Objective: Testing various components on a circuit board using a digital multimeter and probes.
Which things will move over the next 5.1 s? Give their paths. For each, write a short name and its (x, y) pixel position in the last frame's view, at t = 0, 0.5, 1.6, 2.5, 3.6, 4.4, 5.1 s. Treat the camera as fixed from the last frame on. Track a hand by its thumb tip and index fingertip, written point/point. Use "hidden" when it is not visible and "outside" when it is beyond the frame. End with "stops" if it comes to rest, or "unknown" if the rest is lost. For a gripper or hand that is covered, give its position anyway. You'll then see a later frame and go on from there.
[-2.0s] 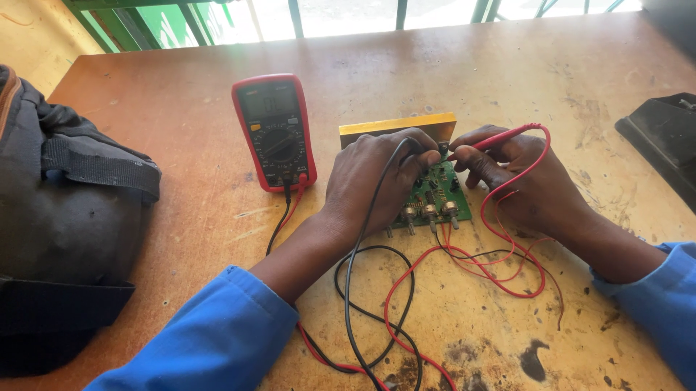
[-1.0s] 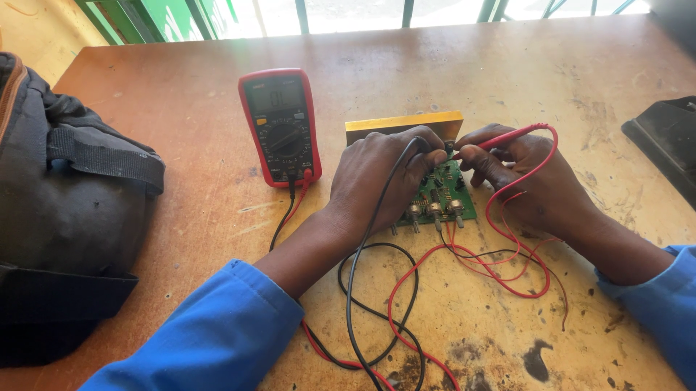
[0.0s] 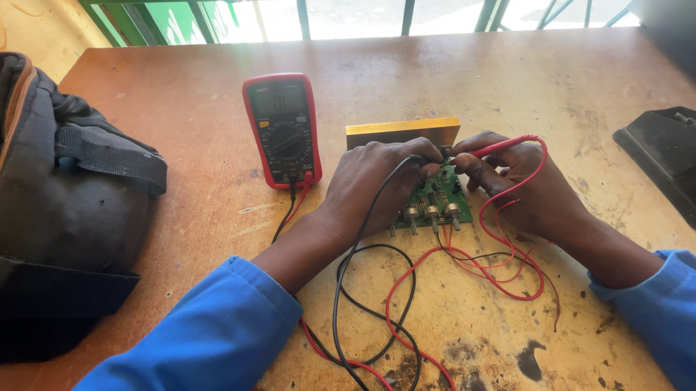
red multimeter probe: (488, 150) (488, 150) (486, 149) (488, 147) (483, 155) (453, 177) (449, 183)
black multimeter probe: (424, 161) (423, 162) (418, 157) (421, 157) (396, 142) (380, 146) (376, 146)
left hand: (439, 168)/(434, 164) (438, 169)/(433, 165) (440, 167)/(429, 163) (438, 170)/(433, 166) (414, 152)/(398, 164) (397, 156)/(388, 162) (396, 154)/(387, 163)
right hand: (458, 162)/(451, 162) (457, 163)/(451, 164) (453, 157)/(457, 172) (457, 157)/(454, 166) (455, 163)/(446, 158) (439, 189)/(424, 177) (436, 194)/(413, 178)

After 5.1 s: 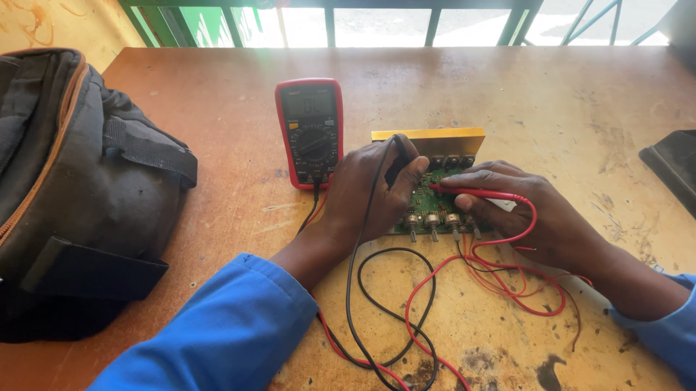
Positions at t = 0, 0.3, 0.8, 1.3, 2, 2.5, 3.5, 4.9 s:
red multimeter probe: (474, 192) (475, 192) (480, 187) (480, 189) (491, 180) (487, 191) (505, 173) (495, 175)
black multimeter probe: (403, 152) (403, 151) (407, 155) (407, 155) (407, 157) (408, 161) stops
left hand: (423, 161)/(412, 170) (421, 161)/(409, 169) (426, 164)/(409, 175) (425, 165)/(410, 174) (430, 169)/(413, 178) (432, 172)/(414, 180) stops
right hand: (461, 203)/(438, 186) (462, 201)/(440, 187) (464, 194)/(449, 187) (463, 196)/(448, 189) (476, 181)/(460, 185) (466, 202)/(451, 194) (485, 173)/(476, 194) (473, 180)/(460, 178)

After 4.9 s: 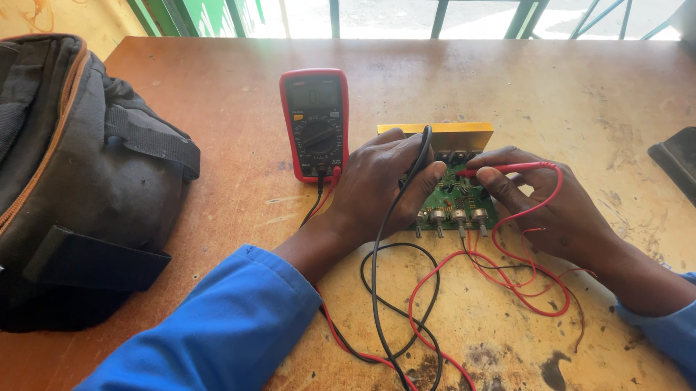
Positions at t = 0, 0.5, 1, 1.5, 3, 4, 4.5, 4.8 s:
red multimeter probe: (502, 169) (502, 169) (502, 169) (501, 170) (502, 170) (488, 151) stops
black multimeter probe: (420, 155) (399, 138) (399, 143) (399, 144) (404, 146) stops
left hand: (442, 166)/(420, 175) (423, 141)/(408, 154) (418, 146)/(406, 156) (419, 146)/(401, 159) (424, 149)/(402, 162) (425, 143)/(412, 163) (430, 151)/(406, 163) (430, 150)/(408, 163)
right hand: (480, 174)/(467, 172) (481, 171)/(465, 170) (481, 171)/(464, 169) (482, 173)/(462, 169) (481, 175)/(463, 168) (455, 155)/(452, 153) (458, 161)/(452, 164) (458, 161)/(449, 166)

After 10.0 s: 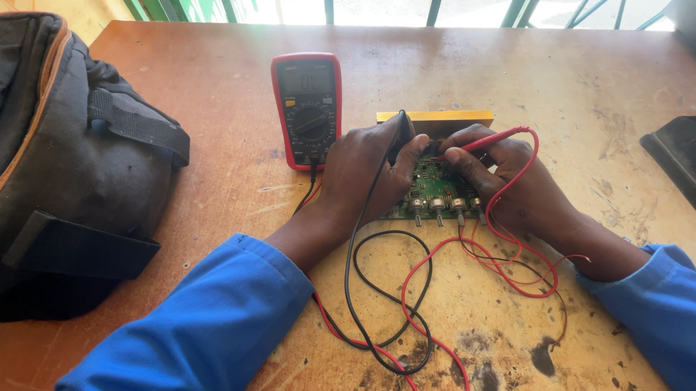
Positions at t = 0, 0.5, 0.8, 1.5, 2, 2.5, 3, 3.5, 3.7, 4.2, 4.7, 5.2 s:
left hand: (423, 139)/(404, 148) (425, 140)/(403, 149) (424, 140)/(403, 149) (424, 139)/(403, 149) (425, 140)/(403, 150) (424, 137)/(409, 150) (424, 134)/(413, 147) (423, 134)/(413, 148) (426, 133)/(413, 148) (425, 133)/(413, 147) (425, 134)/(413, 148) (433, 149)/(410, 165)

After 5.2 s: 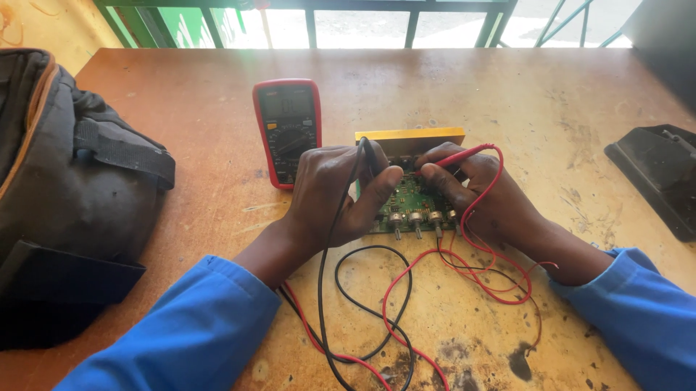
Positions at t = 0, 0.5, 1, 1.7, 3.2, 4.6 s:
red multimeter probe: (455, 159) (454, 158) (454, 159) (463, 150) (469, 144) (479, 137)
black multimeter probe: (370, 161) (380, 171) (387, 175) (389, 184) (385, 181) (375, 178)
left hand: (399, 169)/(382, 183) (403, 178)/(386, 193) (409, 187)/(392, 199) (409, 199)/(377, 208) (403, 191)/(371, 204) (393, 184)/(361, 211)
right hand: (422, 166)/(413, 164) (423, 166)/(414, 164) (422, 163)/(413, 162) (430, 159)/(427, 160) (439, 154)/(437, 160) (447, 144)/(451, 159)

